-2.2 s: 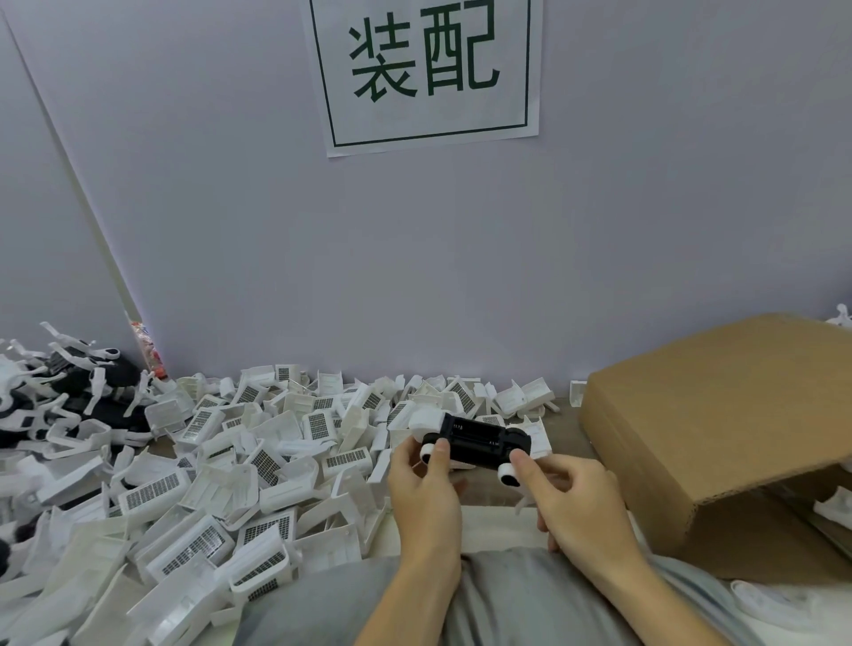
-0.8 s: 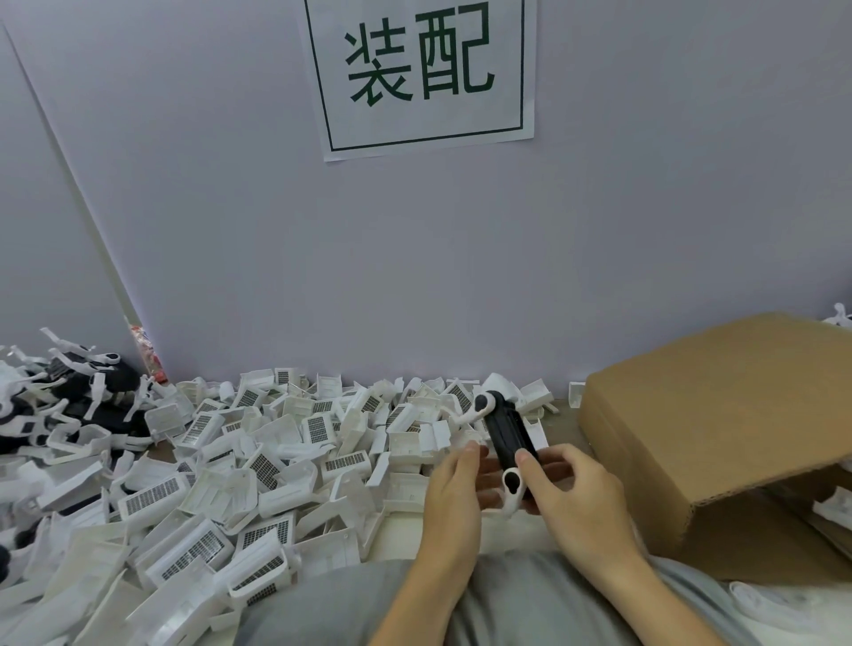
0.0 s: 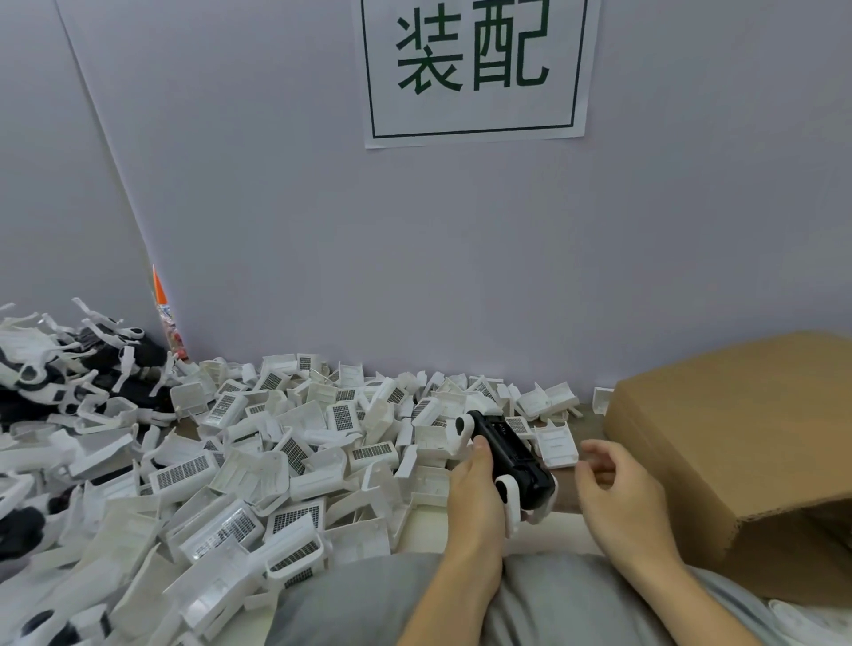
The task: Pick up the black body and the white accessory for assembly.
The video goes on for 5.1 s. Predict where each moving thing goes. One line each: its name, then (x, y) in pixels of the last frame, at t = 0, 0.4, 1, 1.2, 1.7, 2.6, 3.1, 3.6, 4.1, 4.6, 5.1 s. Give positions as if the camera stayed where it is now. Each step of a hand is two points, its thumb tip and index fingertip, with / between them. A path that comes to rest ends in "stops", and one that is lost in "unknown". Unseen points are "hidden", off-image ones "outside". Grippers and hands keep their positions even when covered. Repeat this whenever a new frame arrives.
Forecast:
black toy body with white legs: (510, 461) (526, 462) (526, 464) (528, 465) (530, 468) (527, 469) (532, 472) (529, 470) (525, 471) (525, 474) (521, 478)
white cover with black grid: (556, 445) (550, 439) (563, 441) (564, 450) (559, 469) (557, 473) (550, 453) (553, 444) (558, 432) (548, 449) (532, 450)
left hand: (479, 436)/(515, 449) (499, 435)/(530, 461) (501, 434)/(529, 454) (503, 433)/(533, 462) (507, 436)/(545, 452) (506, 437)/(537, 451) (520, 443)/(545, 451) (504, 444)/(534, 447) (497, 442)/(522, 446) (500, 444)/(526, 444) (493, 441)/(517, 439)
right hand: (582, 462)/(576, 447) (561, 427)/(582, 458) (575, 443)/(572, 439) (570, 457)/(575, 453) (555, 454)/(550, 438) (551, 462)/(542, 440) (536, 455)/(545, 421) (548, 451)/(541, 436) (562, 450)/(551, 421) (533, 442)/(533, 426) (530, 480)/(521, 416)

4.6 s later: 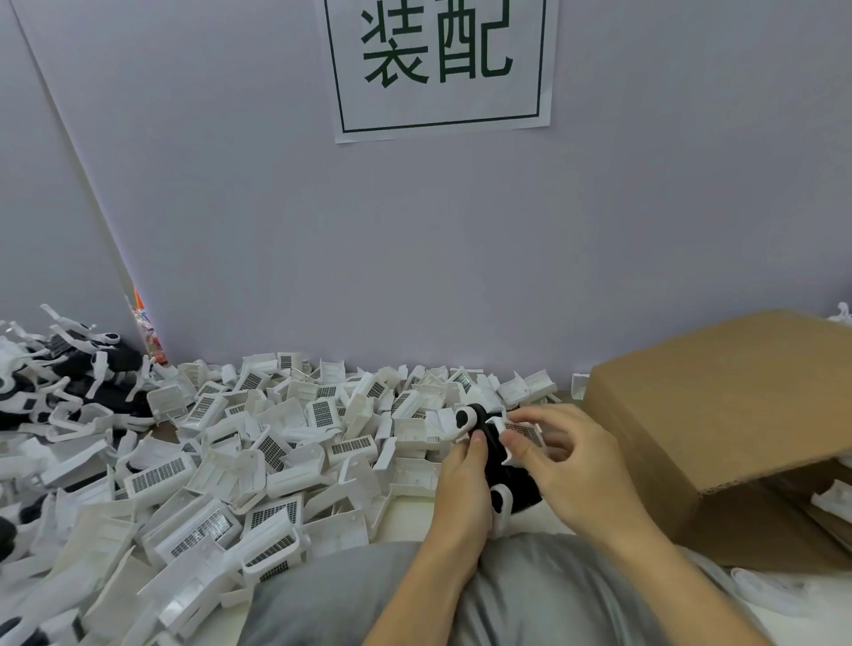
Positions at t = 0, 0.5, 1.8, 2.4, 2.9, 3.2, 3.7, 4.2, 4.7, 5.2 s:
black toy body with white legs: (501, 461) (497, 464) (495, 459) (495, 457) (495, 454) (493, 456) (493, 456) (497, 451) (505, 464) (490, 442)
white cover with black grid: (519, 434) (504, 436) (513, 439) (504, 441) (505, 435) (494, 438) (497, 439) (507, 440) (515, 443) (526, 422)
left hand: (475, 432)/(501, 431) (469, 430)/(493, 427) (476, 428)/(511, 441) (463, 427)/(501, 432) (464, 422)/(516, 449) (483, 413)/(511, 426) (483, 417)/(505, 428) (471, 425)/(514, 440) (483, 431)/(503, 431) (464, 420)/(481, 411)
right hand: (505, 429)/(505, 413) (504, 465)/(492, 403) (497, 447)/(504, 416) (489, 457)/(492, 428) (488, 451)/(492, 416) (482, 458)/(473, 422) (488, 453)/(486, 452) (484, 446)/(487, 451) (505, 446)/(495, 452) (523, 424)/(516, 420)

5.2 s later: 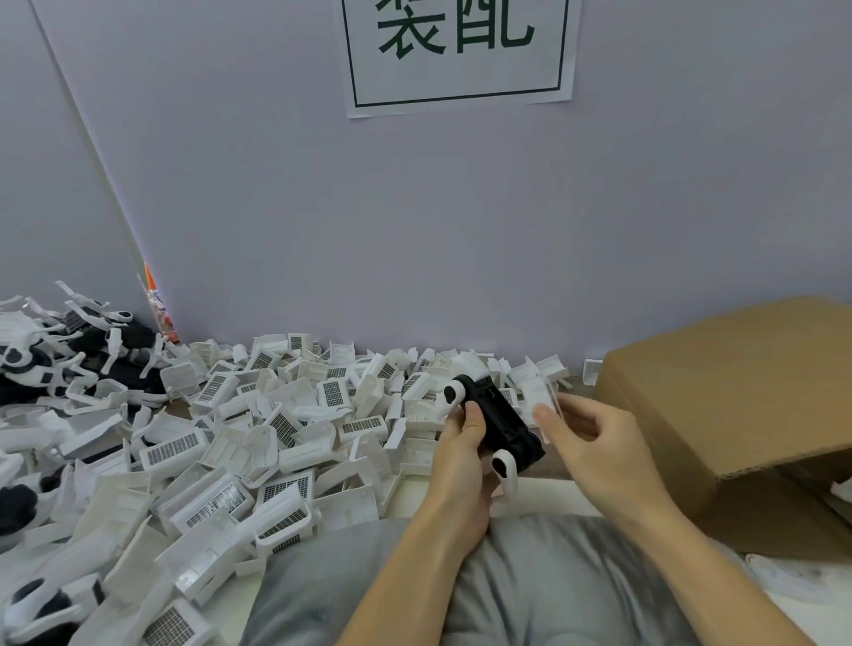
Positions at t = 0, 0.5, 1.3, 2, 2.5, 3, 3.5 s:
black toy body with white legs: (502, 424) (510, 432) (506, 427) (526, 438) (518, 429) (514, 424) (519, 431)
white cover with black grid: (539, 404) (523, 416) (513, 420) (527, 442) (516, 428) (511, 415) (514, 415)
left hand: (476, 401)/(493, 393) (488, 408)/(523, 406) (510, 405)/(520, 405) (512, 406)/(534, 421) (509, 414)/(531, 410) (515, 418)/(526, 414) (484, 402)/(520, 412)
right hand: (536, 406)/(529, 402) (502, 421)/(503, 408) (512, 427)/(501, 404) (528, 405)/(513, 423) (520, 414)/(503, 415) (525, 419)/(513, 409) (498, 439)/(516, 402)

